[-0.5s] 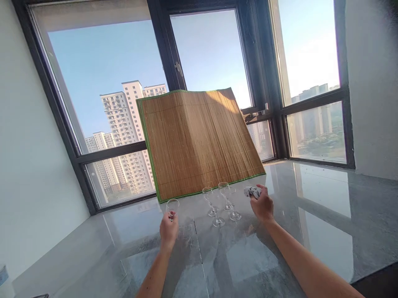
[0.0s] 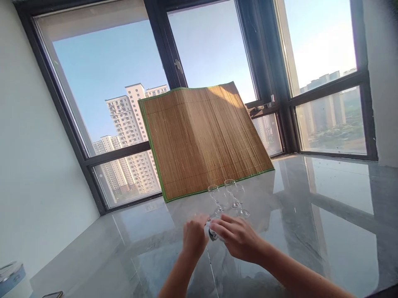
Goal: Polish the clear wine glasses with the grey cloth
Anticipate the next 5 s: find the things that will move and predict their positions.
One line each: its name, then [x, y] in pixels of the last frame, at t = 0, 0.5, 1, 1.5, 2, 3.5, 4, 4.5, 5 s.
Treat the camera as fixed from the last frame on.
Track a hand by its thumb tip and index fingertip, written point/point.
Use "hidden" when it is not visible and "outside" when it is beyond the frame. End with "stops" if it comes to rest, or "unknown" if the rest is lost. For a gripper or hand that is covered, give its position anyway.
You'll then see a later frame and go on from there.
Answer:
grey cloth: [212, 230] [230, 210] [226, 218] [228, 211] [262, 185] [257, 192] [257, 193] stops
clear wine glass: [205, 226] [218, 221] [204, 213] [217, 221] [221, 226] [232, 222] [232, 223] [226, 228] [171, 229]
left hand: [206, 224]/[209, 226] [214, 223]/[217, 215] [205, 215]/[206, 215] [214, 225]/[219, 219] [232, 230]/[231, 230] [222, 233]/[226, 235] [230, 244]/[235, 238] [241, 268]/[242, 241] [181, 251]/[181, 236]
right hand: [225, 233]/[208, 231] [232, 214]/[224, 198] [228, 225]/[221, 204] [231, 214]/[225, 198] [261, 186]/[264, 176] [262, 196]/[260, 186] [261, 196]/[260, 186] [261, 197]/[259, 188] [259, 198]/[258, 189]

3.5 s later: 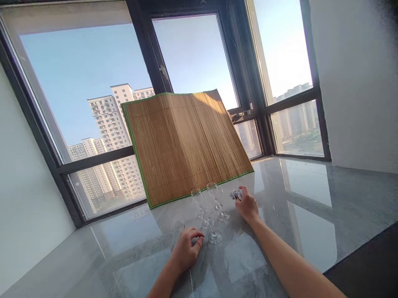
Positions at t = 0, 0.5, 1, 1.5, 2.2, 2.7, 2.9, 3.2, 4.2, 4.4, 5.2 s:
grey cloth: [236, 195] [237, 195] [236, 196] [237, 198] [237, 204] [239, 209] [240, 207] stops
clear wine glass: [204, 214] [204, 214] [204, 214] [204, 214] [204, 214] [204, 214] [204, 214] [204, 214] [204, 214] [194, 218] [153, 235]
clear wine glass: [212, 226] [212, 226] [206, 232] [153, 238] [151, 236] [154, 231] [158, 228] [164, 217] [158, 251] stops
clear wine glass: [198, 203] [198, 203] [198, 203] [198, 203] [198, 203] [198, 203] [198, 203] [198, 203] [198, 204] [193, 206] [163, 223]
left hand: [202, 238]/[206, 239] [209, 248]/[214, 242] [217, 270]/[220, 244] [162, 260]/[163, 245] [158, 269]/[160, 252] [161, 266]/[162, 249] [164, 261]/[165, 244] [173, 240]/[172, 230] [200, 196]/[199, 194] unknown
right hand: [241, 198]/[239, 188] [240, 198]/[239, 189] [240, 199]/[239, 190] [238, 200]/[238, 192] [241, 206]/[240, 197] [245, 213]/[242, 202] stops

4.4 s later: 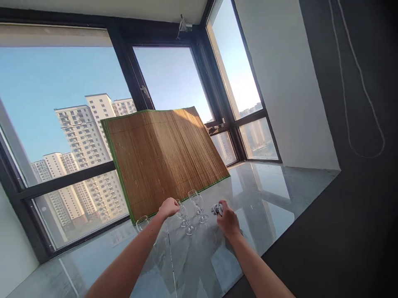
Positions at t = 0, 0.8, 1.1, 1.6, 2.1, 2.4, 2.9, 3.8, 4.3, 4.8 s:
clear wine glass: [175, 224] [137, 249] [137, 249] [139, 249] [142, 247] stops
clear wine glass: [145, 229] [145, 229] [145, 229] [145, 229] [145, 229] [145, 229] [145, 229] [145, 229] [145, 229] [141, 265]
clear wine glass: [174, 215] [145, 233] stops
clear wine glass: [195, 203] [195, 203] [195, 203] [195, 203] [195, 203] [195, 203] [195, 202] [155, 225] stops
clear wine glass: [200, 209] [200, 209] [200, 209] [200, 209] [200, 209] [200, 209] [200, 209] [155, 236] stops

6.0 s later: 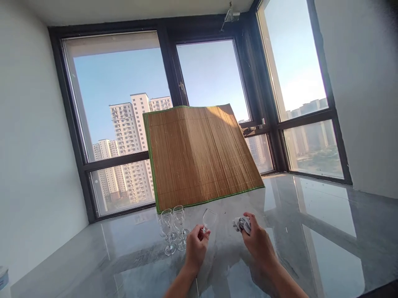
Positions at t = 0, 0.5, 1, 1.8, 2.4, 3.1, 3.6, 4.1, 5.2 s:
grey cloth: [243, 224] [206, 230] [225, 213] [216, 224] [225, 215] [211, 228] [211, 234] [211, 230] [214, 240]
left hand: [210, 230]/[209, 231] [206, 234]/[208, 232] [205, 233]/[206, 228] [201, 238]/[207, 233] [202, 234]/[206, 230] [211, 237]/[203, 221] [209, 234]/[201, 218] [212, 235]/[202, 218] [210, 230]/[201, 219]
right hand: [247, 227]/[244, 215] [219, 236]/[204, 218] [228, 214]/[227, 201] [223, 226]/[216, 209] [224, 215]/[226, 205] [215, 236]/[211, 218] [214, 243]/[204, 224] stops

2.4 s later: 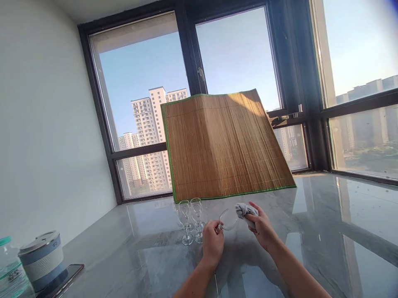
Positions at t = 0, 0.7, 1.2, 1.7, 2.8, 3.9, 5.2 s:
grey cloth: [246, 213] [230, 225] [231, 232] [231, 228] [234, 239] [233, 224] [250, 215]
clear wine glass: [226, 220] [223, 222] [219, 222] [220, 224] [220, 222] [222, 218] [244, 209]
left hand: [220, 230]/[224, 226] [230, 235]/[221, 216] [229, 231]/[218, 212] [231, 232]/[220, 213] [229, 227]/[219, 214] [230, 224]/[227, 220] [232, 231]/[231, 220]
right hand: [246, 213]/[248, 202] [235, 234]/[229, 214] [234, 242]/[222, 220] [231, 239]/[223, 220] [234, 241]/[222, 222] [230, 232]/[228, 216] [247, 218]/[251, 207]

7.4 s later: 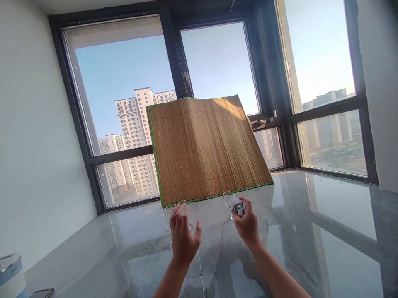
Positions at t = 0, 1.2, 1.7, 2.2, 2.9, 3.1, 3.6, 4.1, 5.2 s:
grey cloth: [239, 209] [222, 218] [219, 225] [222, 220] [224, 214] [229, 209] [225, 217] [238, 210] [222, 223]
clear wine glass: [185, 223] [200, 231] [206, 233] [207, 220] [214, 231] [213, 219] [213, 220] [206, 225] [211, 223]
left hand: [194, 220]/[191, 209] [200, 225]/[205, 215] [213, 228]/[199, 214] [208, 227]/[203, 218] [209, 237]/[215, 226] [209, 231]/[212, 224] [207, 229]/[211, 227] [209, 228]/[209, 230] [205, 234]/[207, 229]
right hand: [236, 209]/[239, 199] [222, 225]/[219, 208] [221, 233]/[216, 212] [221, 220]/[223, 203] [225, 217]/[223, 201] [228, 213]/[228, 200] [225, 217]/[220, 202] [238, 210]/[239, 205] [225, 228]/[219, 223]

